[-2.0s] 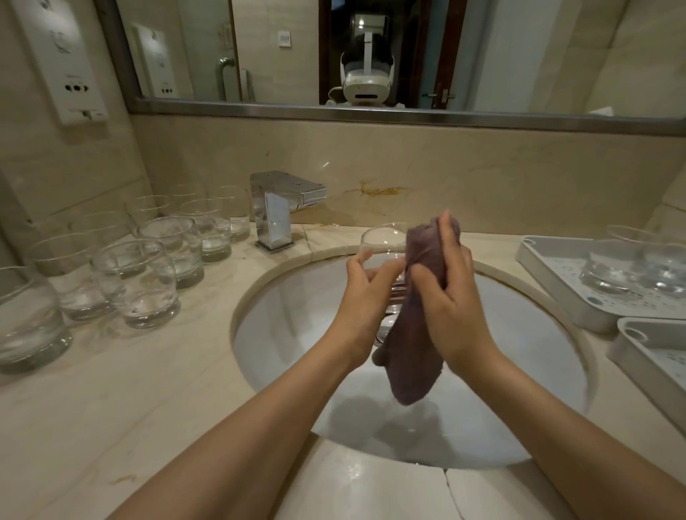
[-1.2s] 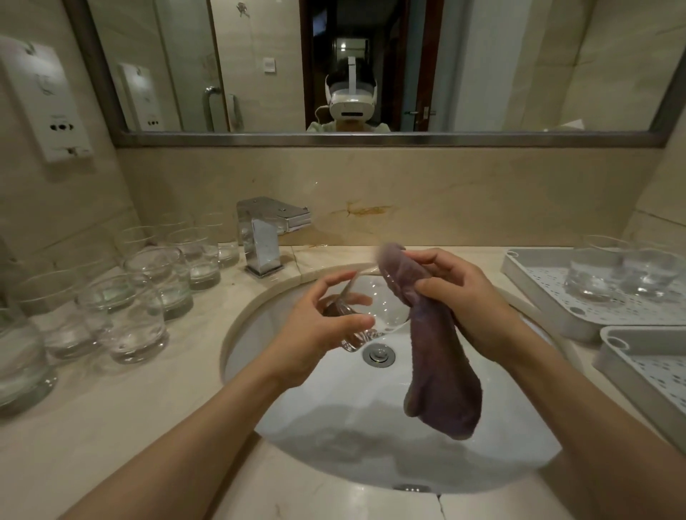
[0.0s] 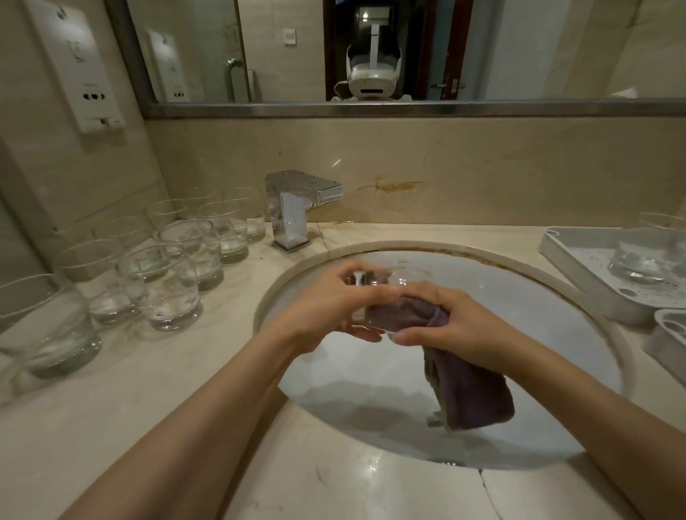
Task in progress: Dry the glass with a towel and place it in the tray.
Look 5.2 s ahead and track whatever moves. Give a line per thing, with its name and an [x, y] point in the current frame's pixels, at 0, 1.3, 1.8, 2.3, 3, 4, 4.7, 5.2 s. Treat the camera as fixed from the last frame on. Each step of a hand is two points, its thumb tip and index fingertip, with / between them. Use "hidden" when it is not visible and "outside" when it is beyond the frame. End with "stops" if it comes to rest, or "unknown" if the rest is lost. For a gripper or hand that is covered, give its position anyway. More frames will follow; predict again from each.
purple towel: [456, 365] [415, 322] [446, 358] [452, 377] [460, 377] [436, 342] [449, 369] [452, 380]
clear drinking glass: [391, 300] [393, 308] [391, 300] [397, 313] [400, 309] [389, 305] [386, 307] [392, 308]
left hand: [402, 293]/[394, 273] [394, 339]/[403, 271] [384, 335]/[401, 260] [379, 338]/[404, 270] [383, 330]/[420, 274] [381, 341]/[397, 266] [383, 342]/[399, 268] [379, 328]/[405, 268]
right hand: [389, 335]/[378, 290] [402, 341]/[378, 303] [392, 329]/[376, 296] [389, 337]/[377, 307] [400, 326]/[387, 308] [396, 345]/[372, 309] [391, 341]/[373, 305] [391, 333]/[378, 299]

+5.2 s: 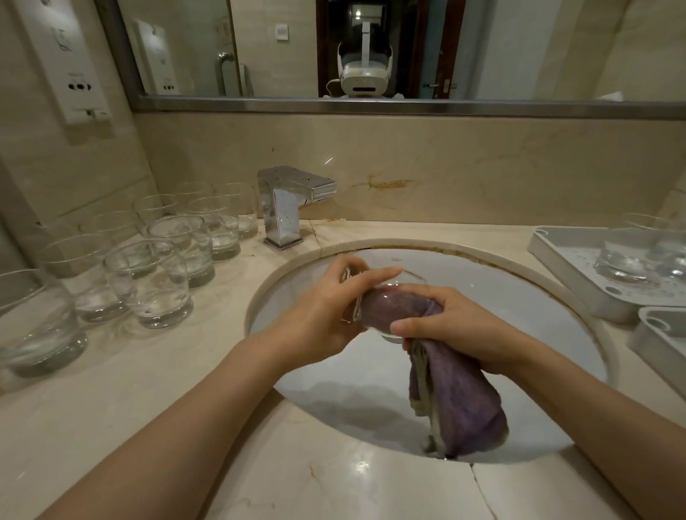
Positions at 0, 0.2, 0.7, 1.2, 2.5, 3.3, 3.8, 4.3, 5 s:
purple towel: [445, 375] [442, 366] [447, 374] [441, 365] [412, 321] [426, 325] [447, 367] stops
left hand: [373, 325]/[399, 264] [377, 339]/[394, 263] [376, 328]/[403, 265] [380, 334]/[393, 264] [375, 335]/[391, 257] [377, 330]/[391, 260] [379, 334]/[393, 258] [378, 324]/[393, 261] [377, 327]/[396, 258]

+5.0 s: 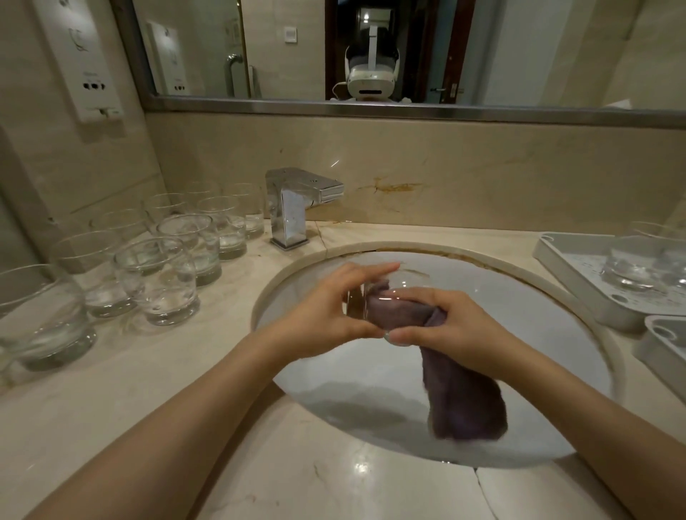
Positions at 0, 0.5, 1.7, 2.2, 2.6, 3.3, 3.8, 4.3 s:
purple towel: [450, 373] [422, 339] outside outside outside outside [566, 316] [224, 321]
clear drinking glass: [390, 302] [386, 311] [572, 211] [636, 248] [618, 252] [596, 248] stops
left hand: [382, 329]/[403, 261] [383, 345]/[401, 268] [582, 252]/[544, 190] [658, 274]/[608, 230] [637, 275]/[590, 231] [579, 258]/[548, 228] [430, 272]/[398, 227] [103, 309]/[17, 221]
right hand: [385, 332]/[378, 291] [394, 355]/[368, 311] [674, 227]/[680, 179] outside [679, 270]/[672, 239] [663, 259]/[649, 231] [474, 259]/[449, 211] [136, 268]/[123, 212]

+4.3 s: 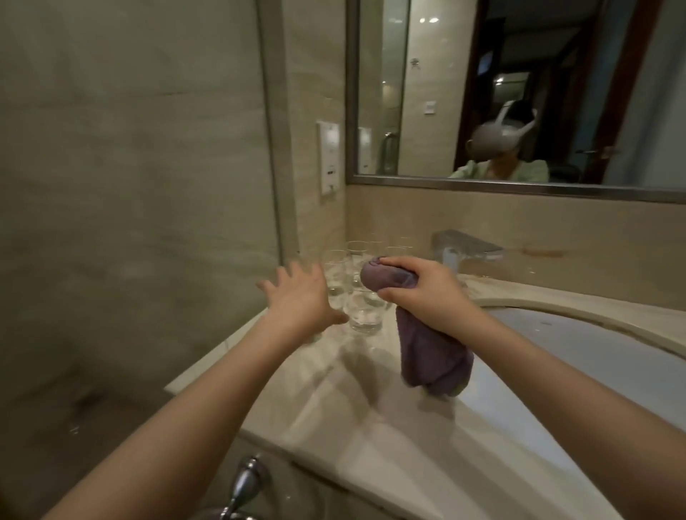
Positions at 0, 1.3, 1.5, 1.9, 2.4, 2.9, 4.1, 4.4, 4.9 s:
purple towel: [426, 335] [590, 341] [637, 364] [607, 394] [588, 354] [601, 393] [598, 343] [607, 402] [599, 340]
clear drinking glass: hidden [533, 291] [582, 307] [590, 351] [551, 336] [582, 338] [560, 329] [602, 349] [559, 331]
left hand: [350, 313]/[313, 256] [565, 262]/[510, 265] [619, 272]/[559, 294] [621, 320]/[579, 328] [554, 310]/[542, 308] [616, 327]/[552, 296] [562, 309]/[546, 304] [627, 324]/[584, 309] [555, 307]/[544, 311]
right hand: [381, 292]/[374, 258] [594, 300]/[606, 251] [619, 325]/[653, 281] [623, 317]/[612, 311] [573, 324]/[592, 292] [622, 315]/[607, 310] [585, 319]/[600, 290] [640, 328]/[615, 325] [586, 318]/[607, 289]

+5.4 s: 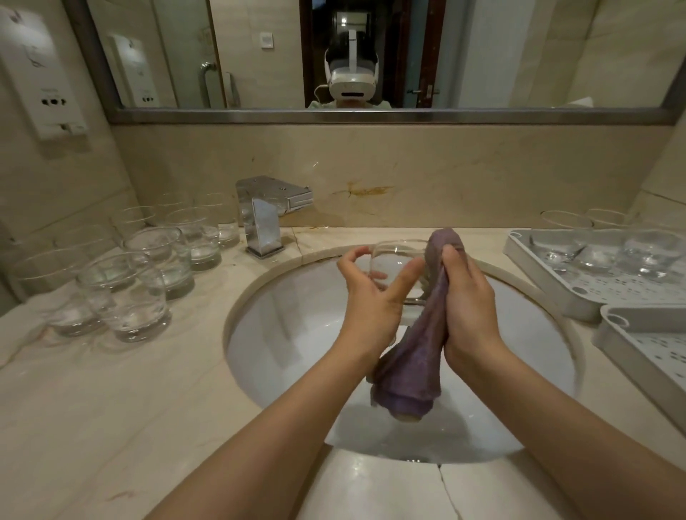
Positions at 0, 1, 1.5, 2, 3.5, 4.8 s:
purple towel: [423, 332] [409, 309] [421, 348] [399, 286] [425, 322] [424, 336]
clear drinking glass: [399, 274] [377, 282] [417, 290] [370, 283] [388, 271] [412, 286]
left hand: [419, 253]/[374, 241] [372, 254]/[369, 262] [453, 282]/[406, 253] [372, 238]/[375, 260] [404, 249]/[374, 250] [404, 258]/[397, 254]
right hand: [444, 244]/[434, 239] [404, 258]/[416, 222] [436, 259]/[417, 271] [379, 277]/[397, 231] [425, 248]/[430, 224] [447, 250]/[422, 253]

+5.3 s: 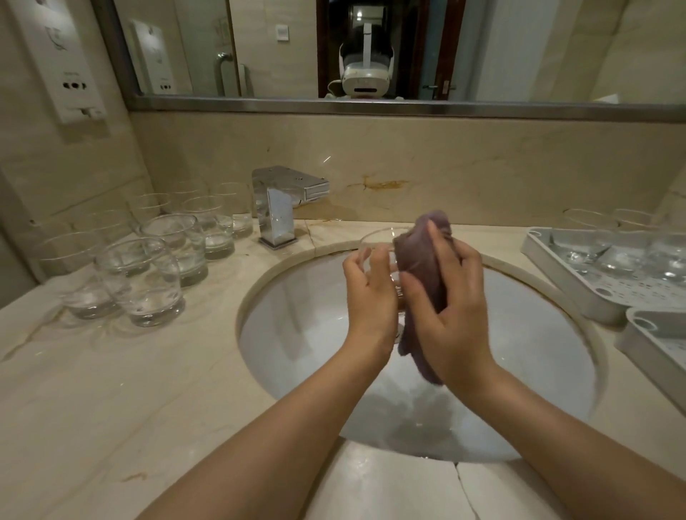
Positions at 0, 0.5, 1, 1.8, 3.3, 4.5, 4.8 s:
purple towel: [421, 287] [436, 352] [438, 305] [453, 317] [445, 382] [445, 378] [440, 384]
clear drinking glass: [388, 266] [441, 280] [405, 271] [411, 285] [383, 320] stops
left hand: [384, 243]/[379, 248] [475, 277]/[422, 234] [393, 245]/[401, 258] [440, 316]/[403, 259] [374, 351]/[395, 281] [372, 349]/[382, 275] [363, 339]/[389, 273]
right hand: [404, 266]/[423, 217] [449, 254]/[421, 264] [433, 254]/[448, 219] [448, 251]/[435, 234] [378, 343]/[366, 320] [378, 348]/[365, 316] [372, 338]/[363, 315]

